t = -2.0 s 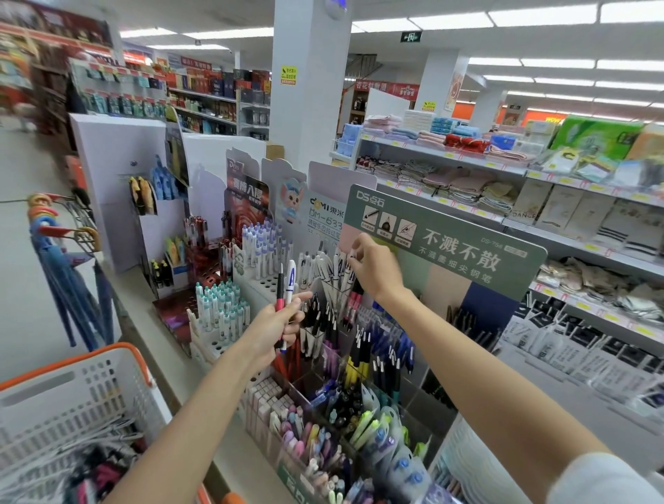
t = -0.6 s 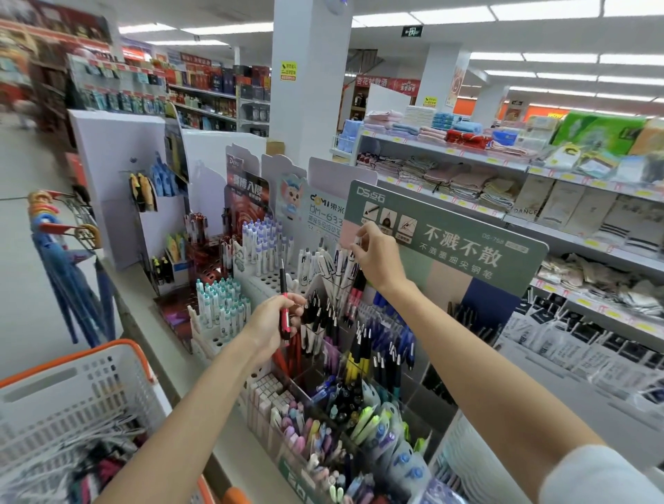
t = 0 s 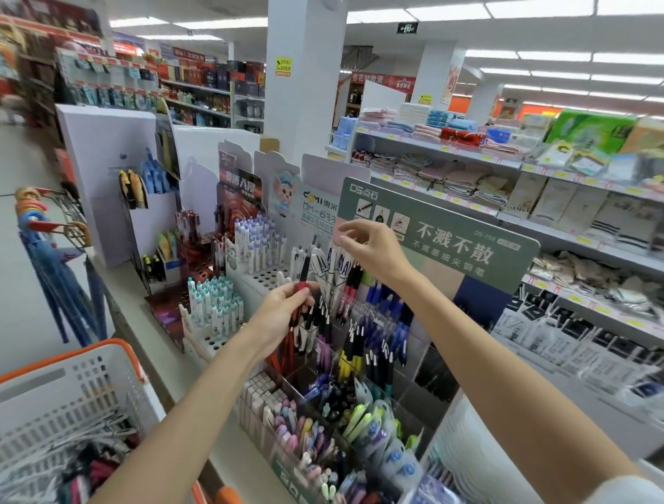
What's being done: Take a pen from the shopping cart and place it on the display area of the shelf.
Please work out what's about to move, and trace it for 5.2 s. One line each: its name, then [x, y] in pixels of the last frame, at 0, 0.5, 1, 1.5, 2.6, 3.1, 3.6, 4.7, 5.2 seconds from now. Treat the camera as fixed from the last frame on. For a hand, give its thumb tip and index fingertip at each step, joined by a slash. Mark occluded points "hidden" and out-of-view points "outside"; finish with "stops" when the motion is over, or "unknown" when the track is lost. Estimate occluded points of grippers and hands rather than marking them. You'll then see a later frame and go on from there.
pink and black pen: [301, 286] [358, 253] [351, 286] hidden hidden hidden hidden hidden hidden
left hand: [307, 292]/[320, 290] [288, 284]/[289, 278] [259, 300]/[266, 299] [244, 329]/[252, 322] outside outside [93, 501]/outside outside outside
right hand: [342, 239]/[340, 229] [371, 226]/[375, 217] [353, 261]/[355, 264] [316, 260]/[307, 251] [171, 500]/outside [166, 502]/[157, 501] [163, 496]/[159, 502] [164, 500]/[164, 503] [145, 490]/[140, 498]

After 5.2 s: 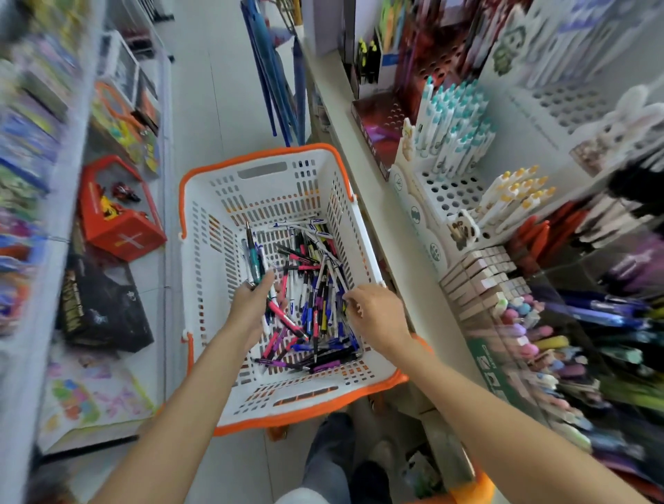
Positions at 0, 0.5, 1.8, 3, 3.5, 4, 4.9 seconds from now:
bunch of assorted pens: [257, 270] [267, 256] [273, 296] [288, 294] [271, 286] [247, 278] [280, 296]
pink and black pen: [280, 315] [263, 282] [253, 303] [273, 306] [257, 297] [240, 282] [259, 305]
left hand: [273, 272]/[275, 284] [295, 265]/[302, 278] [286, 298]/[298, 297] [304, 314]/[313, 293] [287, 296]/[303, 288] [266, 270]/[268, 265] [291, 318]/[312, 297]
right hand: [352, 301]/[347, 305] [329, 260]/[301, 264] [331, 207]/[344, 176] [303, 257]/[306, 257] [316, 215]/[318, 207] [289, 268]/[279, 255] [290, 256]/[281, 227]

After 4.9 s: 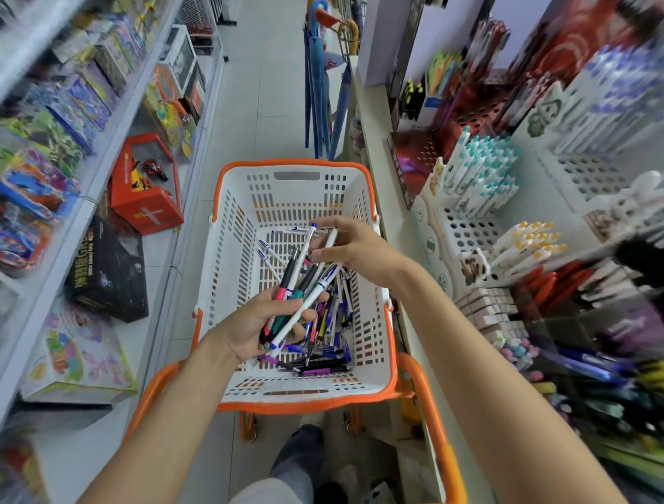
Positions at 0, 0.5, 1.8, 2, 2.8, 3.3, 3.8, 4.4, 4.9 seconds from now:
bunch of assorted pens: [299, 291] [301, 290] [306, 292] [309, 288] [276, 262] [289, 270] [314, 252] [386, 265] [547, 296]
white pen with blue clip: hidden hidden hidden hidden hidden hidden hidden [397, 275] [549, 328]
pink and black pen: [280, 294] [280, 294] [287, 296] [287, 290] [266, 267] [287, 265] [311, 262] [370, 278] [506, 304]
left hand: [310, 311]/[327, 298] [312, 315]/[324, 289] [315, 315]/[331, 297] [320, 310]/[331, 290] [294, 264]/[301, 257] [300, 265]/[314, 264] [332, 260]/[325, 246] [395, 284]/[397, 267] [548, 333]/[551, 319]
right hand: [314, 257]/[311, 230] [319, 255]/[313, 242] [323, 245]/[318, 243] [331, 238]/[326, 234] [319, 269]/[314, 259] [324, 287]/[320, 277] [375, 278]/[347, 274] [445, 278]/[395, 268] [606, 317]/[611, 295]

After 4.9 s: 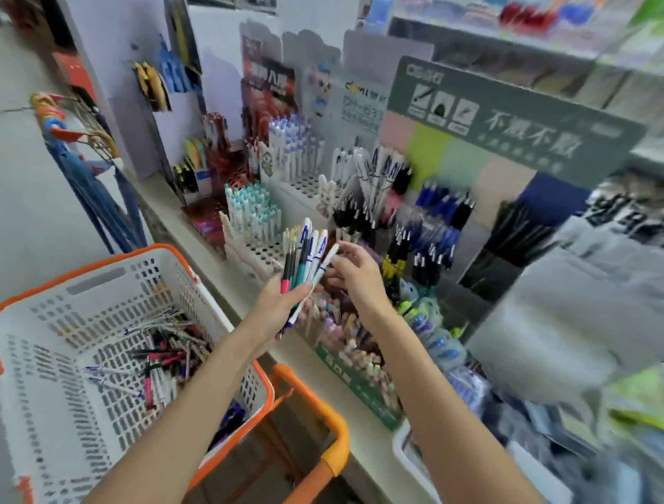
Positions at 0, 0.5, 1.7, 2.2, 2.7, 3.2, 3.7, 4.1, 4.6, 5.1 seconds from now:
bunch of assorted pens: [302, 265] [344, 227] [338, 174] [356, 160] [324, 167] [327, 168] [338, 173] [361, 173] [321, 176] [325, 174]
white pen with blue clip: [314, 283] [382, 230] hidden hidden hidden hidden hidden hidden hidden hidden
white pen with blue clip: hidden hidden [355, 167] [380, 150] [411, 121] [381, 158] hidden hidden hidden hidden
white pen with blue clip: hidden hidden hidden hidden [335, 156] [339, 161] [351, 168] [378, 165] [406, 134] [380, 165]
pink and black pen: [285, 283] [329, 241] [321, 186] [341, 173] [312, 178] [315, 181] [324, 185] [347, 188] [311, 188] [315, 189]
left hand: [312, 285]/[314, 276] [355, 245]/[353, 241] [350, 192]/[355, 197] [374, 178]/[377, 183] [341, 182]/[346, 189] [345, 185]/[347, 190] [351, 189]/[353, 196] [378, 188]/[382, 190] [343, 186]/[342, 186] [346, 190]/[346, 189]
right hand: [332, 259]/[332, 248] [404, 207]/[416, 194] [420, 127]/[412, 115] [391, 130]/[394, 124] [429, 94]/[436, 87] [392, 149]/[397, 147] [406, 132]/[400, 130] [388, 152]/[390, 143] [426, 104]/[431, 96] [391, 149]/[392, 150]

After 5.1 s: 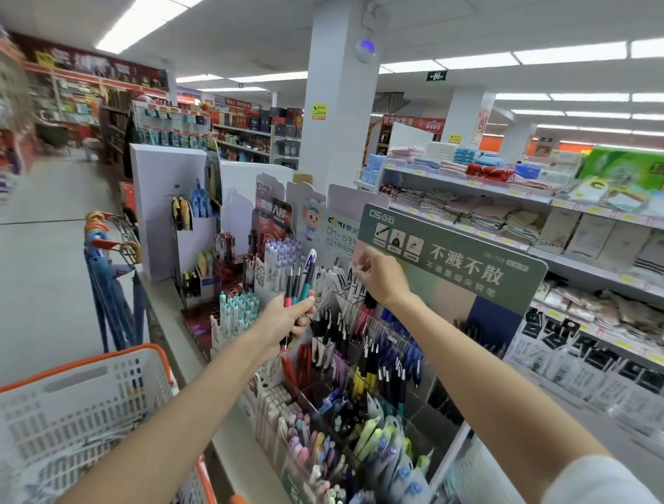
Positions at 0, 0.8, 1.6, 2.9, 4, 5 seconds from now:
bunch of assorted pens: [298, 289] [331, 291] [300, 307] [354, 363] [296, 319] [358, 329]
teal and black pen: [305, 289] [340, 292] [375, 290] hidden hidden hidden
white pen with blue clip: [305, 273] [343, 273] [310, 295] [368, 351] [355, 280] hidden
teal and black pen: hidden hidden [300, 307] [352, 362] [300, 315] [365, 321]
pink and black pen: [287, 301] [319, 298] [292, 313] [342, 369] [292, 319] [351, 336]
left hand: [314, 303]/[316, 302] [341, 301]/[346, 302] [312, 313]/[319, 309] [361, 375]/[375, 371] [310, 319]/[323, 314] [369, 338]/[379, 335]
right hand: [359, 270]/[359, 271] [358, 259]/[361, 253] [387, 269]/[387, 256] [425, 351]/[422, 333] [359, 266]/[362, 252] [386, 295]/[382, 285]

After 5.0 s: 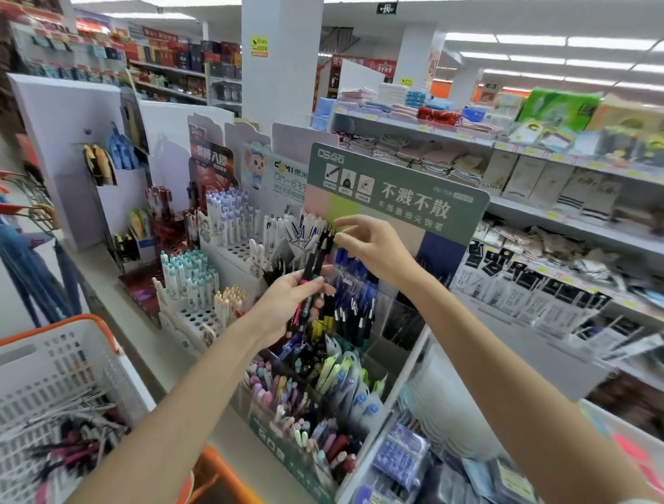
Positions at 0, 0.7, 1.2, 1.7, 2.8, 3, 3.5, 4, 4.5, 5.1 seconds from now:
teal and black pen: [319, 265] [374, 286] [358, 329] hidden hidden hidden hidden hidden hidden hidden
pink and black pen: [304, 281] [305, 304] [308, 310] [325, 286] [319, 257] [318, 258] hidden hidden hidden hidden
left hand: [323, 281]/[333, 277] [312, 289]/[332, 294] [309, 297]/[328, 300] [335, 287]/[338, 278] [245, 286]/[250, 277] [242, 290]/[250, 282] [170, 346]/[186, 336] outside outside outside
right hand: [338, 237]/[334, 227] [383, 269]/[384, 261] [356, 309]/[357, 305] [339, 262]/[337, 251] [329, 232]/[326, 235] [340, 217]/[333, 209] [227, 300]/[219, 297] [144, 449]/[143, 455] [153, 462]/[152, 471] [148, 462]/[150, 468]

